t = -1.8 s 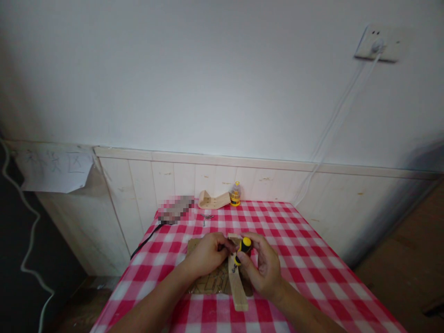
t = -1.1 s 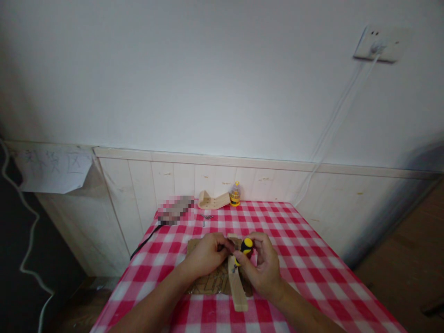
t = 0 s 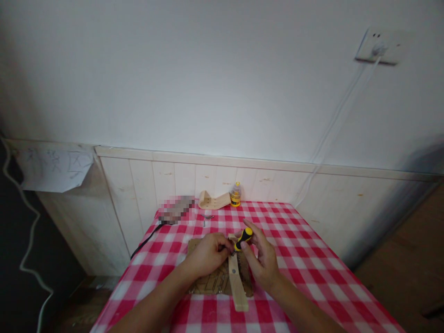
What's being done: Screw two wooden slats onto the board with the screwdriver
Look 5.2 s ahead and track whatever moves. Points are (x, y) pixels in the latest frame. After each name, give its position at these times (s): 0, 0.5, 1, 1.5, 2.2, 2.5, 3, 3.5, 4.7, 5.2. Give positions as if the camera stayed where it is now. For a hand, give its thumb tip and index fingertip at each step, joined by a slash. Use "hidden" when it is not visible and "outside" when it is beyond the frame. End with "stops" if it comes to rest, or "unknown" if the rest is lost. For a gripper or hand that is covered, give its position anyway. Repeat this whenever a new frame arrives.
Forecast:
yellow and black screwdriver: (242, 240) (241, 240) (246, 240) (243, 250) (243, 252) (244, 252) (244, 252) (245, 251) (242, 239) (241, 239)
right hand: (244, 241)/(244, 220) (238, 240)/(244, 229) (243, 239)/(250, 229) (243, 248)/(245, 231) (243, 251)/(242, 234) (241, 249)/(243, 235) (240, 247)/(247, 237) (238, 247)/(248, 240) (245, 240)/(245, 219) (240, 240)/(244, 226)

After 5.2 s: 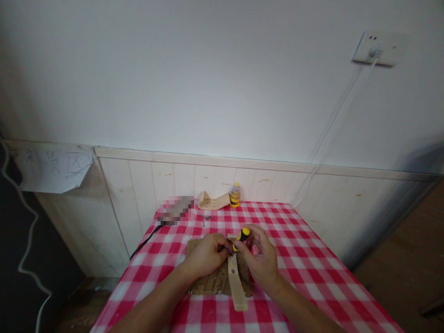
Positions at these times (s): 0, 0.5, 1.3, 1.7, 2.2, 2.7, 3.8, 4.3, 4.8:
yellow and black screwdriver: (241, 240) (245, 241) (243, 249) (242, 250) (241, 252) (241, 252) (243, 249) (244, 236) (240, 237)
right hand: (239, 240)/(244, 226) (243, 240)/(247, 227) (245, 249)/(244, 228) (245, 250)/(243, 229) (245, 253)/(241, 233) (243, 253)/(240, 235) (240, 244)/(246, 236) (243, 235)/(246, 223) (242, 238)/(241, 221)

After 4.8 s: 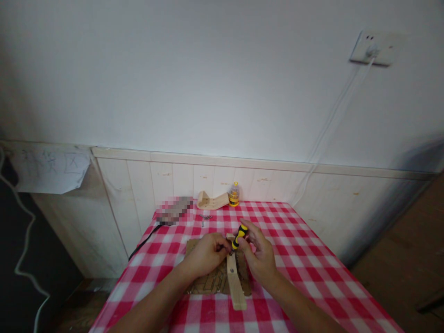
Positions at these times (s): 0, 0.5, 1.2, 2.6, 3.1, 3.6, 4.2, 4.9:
yellow and black screwdriver: (239, 237) (239, 237) (240, 237) (238, 247) (240, 248) (240, 248) (243, 237) (241, 237)
right hand: (241, 237)/(240, 220) (237, 237)/(240, 222) (236, 238)/(241, 223) (239, 249)/(239, 231) (237, 248)/(243, 233) (237, 248)/(243, 233) (243, 237)/(246, 222) (239, 238)/(243, 223)

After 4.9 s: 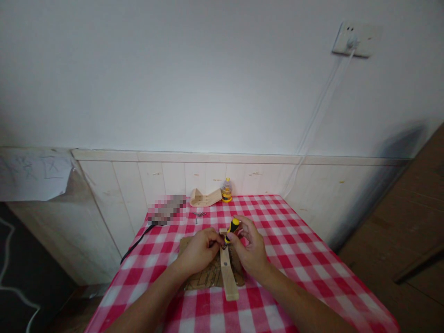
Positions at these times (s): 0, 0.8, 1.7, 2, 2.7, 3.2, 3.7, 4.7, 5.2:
yellow and black screwdriver: (232, 230) (233, 231) (232, 242) (232, 242) (232, 243) (237, 231) (234, 229) (230, 231) (230, 231)
right hand: (231, 232)/(234, 218) (230, 232)/(235, 219) (234, 244)/(231, 225) (233, 244)/(230, 226) (231, 243)/(232, 229) (237, 231)/(241, 219) (235, 230)/(235, 213) (229, 231)/(230, 216) (228, 231)/(230, 215)

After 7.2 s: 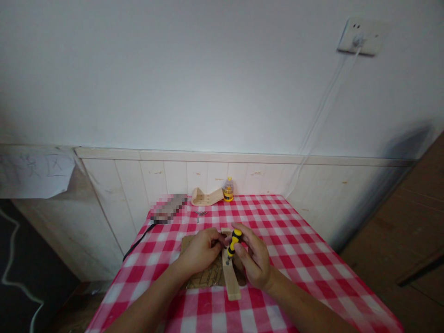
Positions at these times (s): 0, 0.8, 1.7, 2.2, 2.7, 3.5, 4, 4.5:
yellow and black screwdriver: (234, 242) (233, 242) (233, 243) (236, 239) (236, 229) (233, 229) stops
right hand: (238, 245)/(233, 225) (236, 244)/(232, 225) (231, 243)/(232, 227) (234, 238)/(236, 223) (237, 229)/(238, 212) (234, 229)/(234, 214) stops

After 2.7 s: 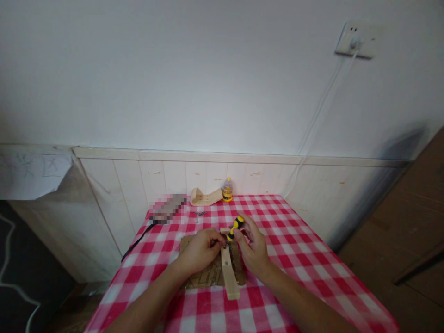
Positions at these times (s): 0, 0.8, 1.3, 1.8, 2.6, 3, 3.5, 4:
yellow and black screwdriver: (235, 228) (232, 229) (232, 229) (230, 230) (232, 230) (231, 230) (233, 231) (233, 240)
right hand: (236, 229)/(237, 212) (233, 229)/(233, 214) (231, 230)/(232, 215) (230, 230)/(231, 216) (230, 231)/(233, 217) (233, 233)/(233, 217) (233, 232)/(235, 218) (234, 241)/(234, 225)

